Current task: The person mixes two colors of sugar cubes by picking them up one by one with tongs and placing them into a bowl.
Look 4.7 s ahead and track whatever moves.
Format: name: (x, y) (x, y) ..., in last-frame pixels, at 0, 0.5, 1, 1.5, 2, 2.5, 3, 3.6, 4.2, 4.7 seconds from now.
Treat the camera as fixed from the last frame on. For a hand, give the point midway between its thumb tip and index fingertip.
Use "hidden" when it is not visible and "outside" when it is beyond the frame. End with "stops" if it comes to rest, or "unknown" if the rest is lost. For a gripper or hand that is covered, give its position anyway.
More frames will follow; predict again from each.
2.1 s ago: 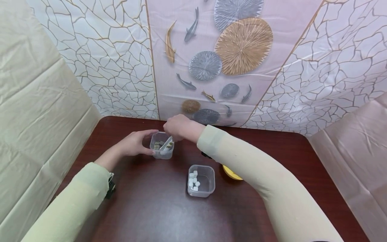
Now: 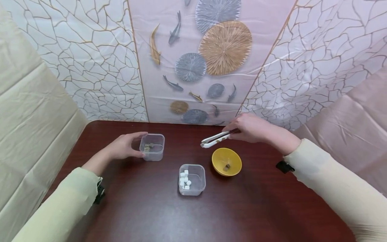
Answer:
white tongs: (217, 138) (232, 148) (231, 152) (222, 147) (193, 137) (168, 134) (161, 139) (156, 142) stops
brown sugar cube: (203, 144) (219, 154) (224, 165) stops
right hand: (230, 136) (243, 147) (242, 151) (233, 145) (204, 136) (182, 132) (174, 137) (167, 137) stops

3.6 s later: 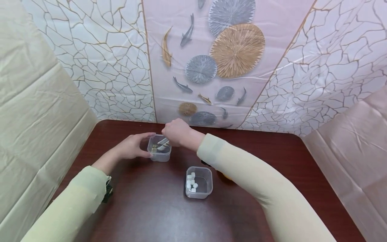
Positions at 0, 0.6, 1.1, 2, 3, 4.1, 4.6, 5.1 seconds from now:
white tongs: (164, 143) (163, 144) (163, 144) (166, 139) (194, 140) (239, 152) (239, 159) (233, 152)
brown sugar cube: hidden hidden hidden (154, 146) (178, 146) (224, 156) (225, 163) (230, 166)
right hand: (175, 138) (174, 141) (175, 141) (179, 137) (208, 137) (251, 151) (251, 158) (243, 151)

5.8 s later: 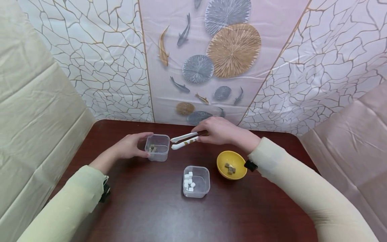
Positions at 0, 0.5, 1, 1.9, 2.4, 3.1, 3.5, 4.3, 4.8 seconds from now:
white tongs: (187, 139) (171, 137) (165, 140) (161, 143) (163, 140) (173, 135) (188, 137) (229, 146) (240, 156)
brown sugar cube: hidden hidden hidden (152, 148) (152, 146) (159, 141) (173, 142) (213, 150) (226, 161)
right hand: (199, 137) (185, 135) (180, 137) (173, 138) (176, 137) (186, 133) (201, 134) (241, 145) (252, 156)

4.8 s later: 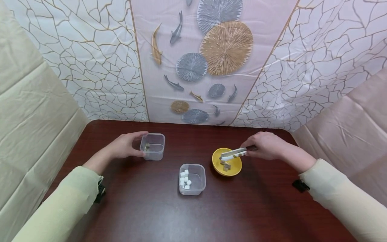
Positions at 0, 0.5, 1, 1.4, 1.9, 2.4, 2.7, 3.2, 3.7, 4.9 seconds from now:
white tongs: (235, 153) (232, 153) (202, 139) (175, 135) (161, 137) (155, 141) (153, 142) (152, 142) (152, 142) (165, 135)
right hand: (246, 152) (241, 151) (214, 138) (187, 132) (173, 135) (168, 136) (166, 137) (166, 138) (166, 139) (178, 133)

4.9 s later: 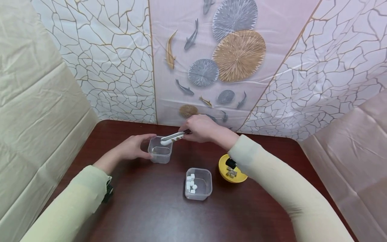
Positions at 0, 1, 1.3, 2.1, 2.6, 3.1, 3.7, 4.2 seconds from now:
white tongs: (174, 138) (216, 141) (229, 145) (239, 162) (232, 152) (201, 142) (181, 138) (174, 138)
brown sugar cube: (161, 143) (199, 144) (213, 146) (225, 165) (229, 167) hidden hidden hidden
right hand: (187, 136) (228, 140) (241, 144) (250, 162) (243, 152) (213, 140) (194, 137) (186, 136)

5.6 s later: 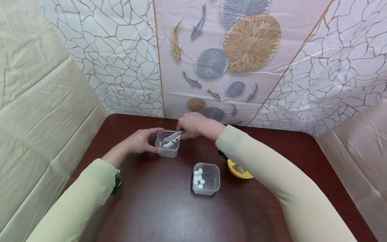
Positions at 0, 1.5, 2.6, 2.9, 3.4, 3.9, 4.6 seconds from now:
white tongs: (173, 138) (170, 140) (194, 133) (206, 135) (233, 142) (249, 152) (244, 149)
brown sugar cube: (161, 146) (161, 146) (180, 137) (190, 139) (217, 145) (235, 156) hidden
right hand: (187, 135) (184, 137) (206, 131) (218, 132) (246, 142) (261, 153) (256, 149)

